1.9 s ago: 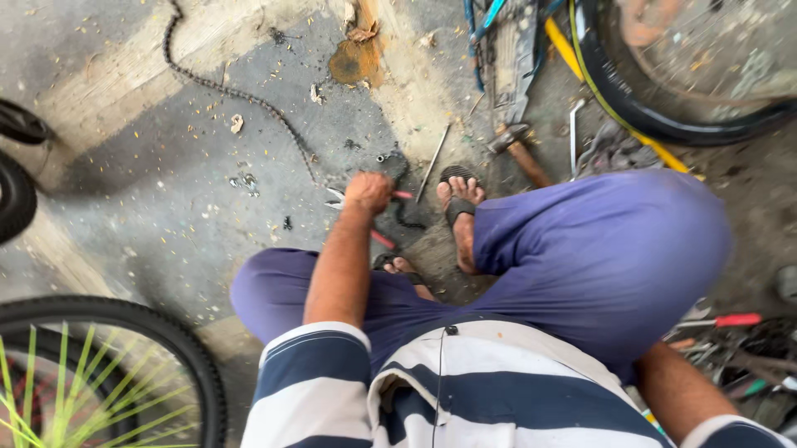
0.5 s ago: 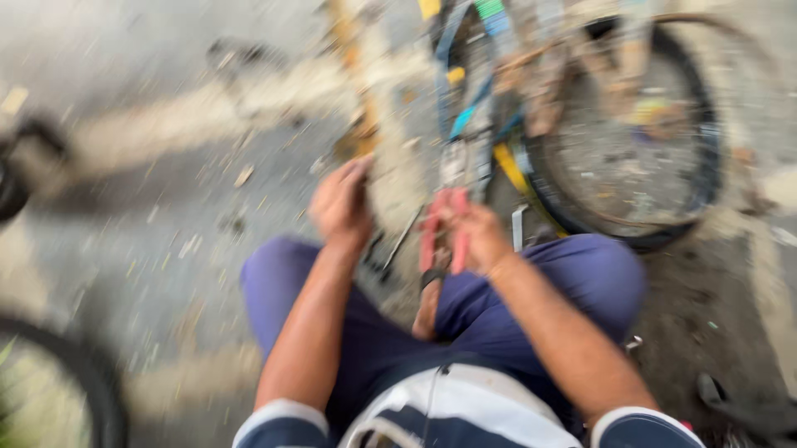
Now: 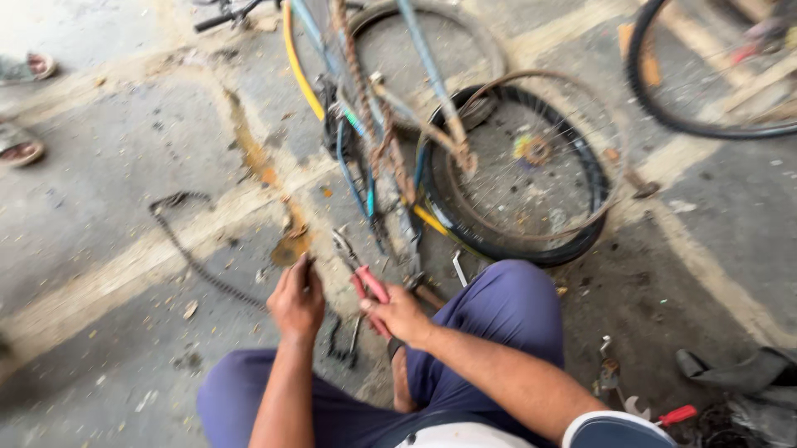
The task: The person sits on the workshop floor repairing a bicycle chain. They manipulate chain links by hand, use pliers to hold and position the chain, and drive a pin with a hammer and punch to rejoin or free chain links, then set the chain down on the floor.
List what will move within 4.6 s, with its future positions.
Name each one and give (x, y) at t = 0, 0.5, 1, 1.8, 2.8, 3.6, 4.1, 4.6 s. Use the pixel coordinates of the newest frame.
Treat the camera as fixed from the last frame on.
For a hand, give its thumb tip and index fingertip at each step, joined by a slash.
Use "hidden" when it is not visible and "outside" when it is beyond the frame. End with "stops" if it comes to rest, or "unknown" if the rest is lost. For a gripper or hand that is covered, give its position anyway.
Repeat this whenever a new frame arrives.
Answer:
long bicycle chain: (205, 274) (218, 296) (223, 304) (211, 308) (224, 312) (221, 311) (226, 312) hidden
red-handled pliers: (361, 276) (356, 272) (356, 273) (356, 277) (360, 282) (385, 288) (446, 234) (410, 294)
left hand: (312, 265)/(308, 254) (321, 261)/(314, 251) (327, 260)/(319, 252) (331, 261)/(324, 255) (315, 274)/(310, 264) (330, 287)/(327, 277) (298, 284)/(294, 278) (229, 294)/(243, 302)
right hand: (363, 303)/(359, 292) (365, 301)/(361, 274) (368, 307)/(372, 302) (377, 313)/(361, 288) (392, 311)/(377, 294) (420, 320)/(403, 300) (480, 262)/(475, 248) (435, 294)/(428, 285)

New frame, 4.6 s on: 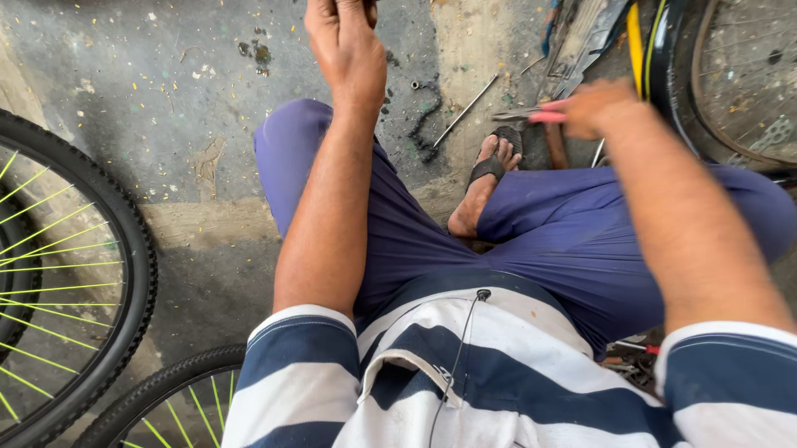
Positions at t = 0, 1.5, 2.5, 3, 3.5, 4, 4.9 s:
long bicycle chain: hidden (315, 9) (391, 23) outside outside outside outside
red-handled pliers: (536, 115) (587, 126) stops
left hand: outside/(361, 4) (432, 22)/(442, 11) (269, 77)/(253, 73) (284, 78)/(274, 69) (481, 32)/(486, 18) (482, 39)/(493, 16) (517, 51)/(517, 30)
right hand: (564, 132)/(560, 115) (690, 160)/(693, 129) (584, 33)/(579, 29) (557, 64)/(567, 44) (497, 69)/(505, 41) (519, 36)/(504, 37) (529, 64)/(532, 32)

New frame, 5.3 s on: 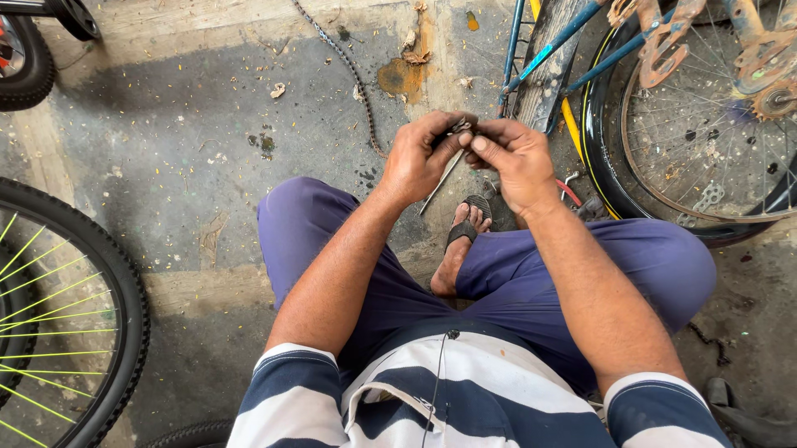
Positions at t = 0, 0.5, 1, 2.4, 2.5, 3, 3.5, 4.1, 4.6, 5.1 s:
long bicycle chain: (355, 77) (360, 91) (334, 51) (342, 58) (350, 72) (354, 106) (357, 111) (353, 119) (359, 123) (351, 135)
left hand: (467, 136)/(469, 116) (477, 150)/(477, 137) (458, 158)/(473, 140) (464, 161)/(463, 157) (466, 162)/(469, 154) (466, 161)/(465, 156) (473, 163)/(470, 158) (470, 160)/(467, 152) stops
right hand: (481, 139)/(475, 126) (497, 139)/(495, 123) (493, 139)/(493, 124) (483, 162)/(479, 144) (485, 164)/(480, 147) (478, 162)/(475, 148) (486, 157)/(482, 142) (481, 162)/(480, 153) (479, 161)/(475, 149) (475, 159)/(473, 149)

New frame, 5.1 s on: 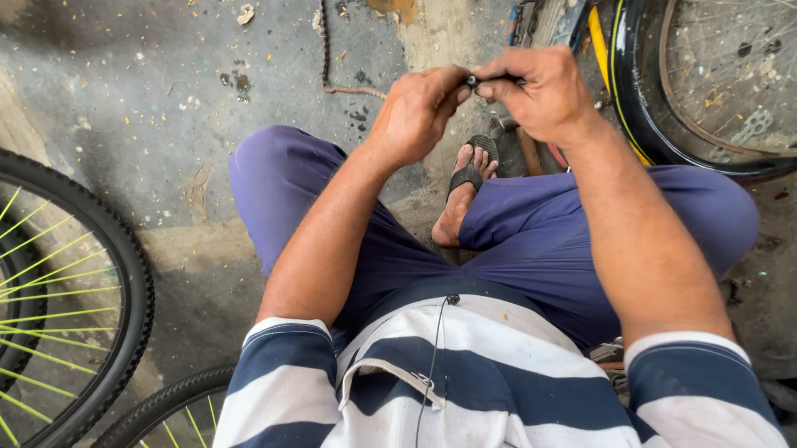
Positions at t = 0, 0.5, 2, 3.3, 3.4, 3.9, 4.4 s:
long bicycle chain: (326, 62) (359, 52) outside (361, 89) (348, 9) (340, 26) (310, 72)
wooden-handled hammer: hidden hidden hidden (771, 186) (796, 197) (659, 226) (602, 194)
left hand: (465, 92)/(464, 83) (427, 103)/(438, 87) (355, 72)/(357, 76) (287, 35)/(293, 41) (290, 28)/(296, 30) (87, 5)/(124, 35) unknown
right hand: (479, 87)/(476, 74) (501, 139)/(524, 87) (775, 179)/outside (754, 172)/(789, 182) (738, 190)/(769, 201) (652, 225)/(666, 225) (622, 195)/(627, 191)

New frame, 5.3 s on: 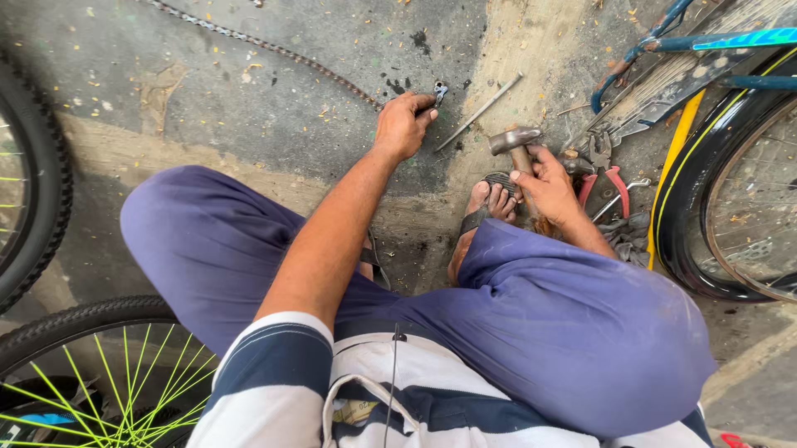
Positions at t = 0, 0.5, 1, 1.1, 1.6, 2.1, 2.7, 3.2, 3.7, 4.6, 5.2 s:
long bicycle chain: (280, 51) (282, 53) (274, 48) (268, 44) (269, 45) (284, 53) (293, 63) (293, 65) (264, 54) outside (140, 35)
red-handled pliers: (604, 177) (604, 177) (604, 177) (604, 177) (604, 177) (604, 177) (604, 177) (604, 177) (604, 177) (605, 214) (606, 265)
wooden-handled hammer: (522, 157) (501, 141) (482, 123) (482, 123) (464, 125) (423, 143) stops
thin metal punch rod: (478, 112) (478, 112) (440, 96) (447, 101) (482, 65) stops
left hand: (436, 111)/(435, 96) (434, 113)/(433, 96) (412, 96)/(405, 84) (410, 101)/(403, 88) (411, 94)/(403, 83) (440, 129)/(438, 117) (429, 121)/(423, 121) (429, 119)/(425, 117) (418, 120)/(419, 124) (438, 53)/(441, 61) (492, 97)/(501, 72)
right hand: (513, 174)/(519, 151) (494, 158)/(504, 133) (478, 80)/(464, 70) (485, 66)/(475, 63) (456, 154)/(478, 147) (461, 122)/(451, 95) (457, 112)/(453, 102) (475, 118)/(476, 101) (522, 205)/(538, 190) (642, 242)/(636, 228) (565, 314)/(567, 256)

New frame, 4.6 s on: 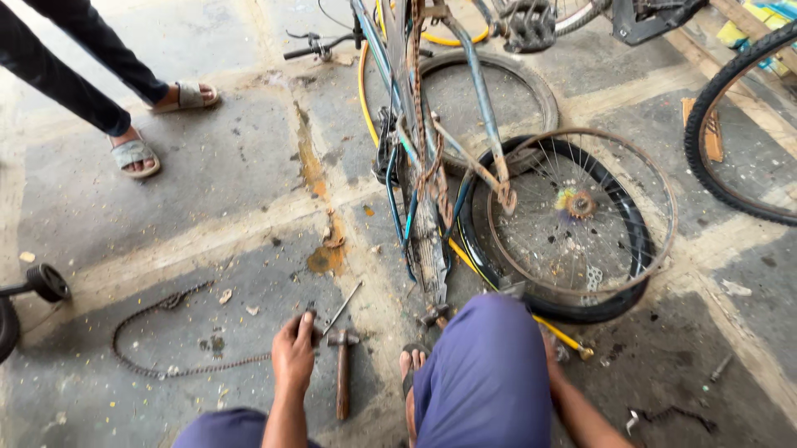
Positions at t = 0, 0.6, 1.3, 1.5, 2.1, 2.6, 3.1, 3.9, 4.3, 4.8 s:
long bicycle chain: (156, 373) (156, 386) (166, 381) (168, 379) (177, 377) (185, 375) (200, 371) (215, 365) (250, 346) (275, 353)
red-handled pliers: (433, 316) (404, 322) (375, 332) (375, 330) (380, 325) (379, 324) (382, 315) (386, 322) (404, 284) (410, 306)
left hand: (309, 316)/(318, 320) (327, 307)/(329, 299) (333, 309)/(327, 300) (337, 309)/(331, 294) (345, 315)/(324, 288) (349, 313)/(326, 290) (348, 319)/(347, 311) (352, 325)/(349, 323) (337, 340)/(338, 338) (340, 368)/(341, 365)
right hand: (515, 323)/(508, 320) (417, 360)/(393, 334) (385, 354)/(369, 339) (384, 352)/(370, 339) (385, 343)/(375, 334) (382, 339)/(375, 337) (402, 349)/(397, 340) (401, 353)/(393, 335) (408, 310)/(395, 283) (419, 325)/(414, 300)

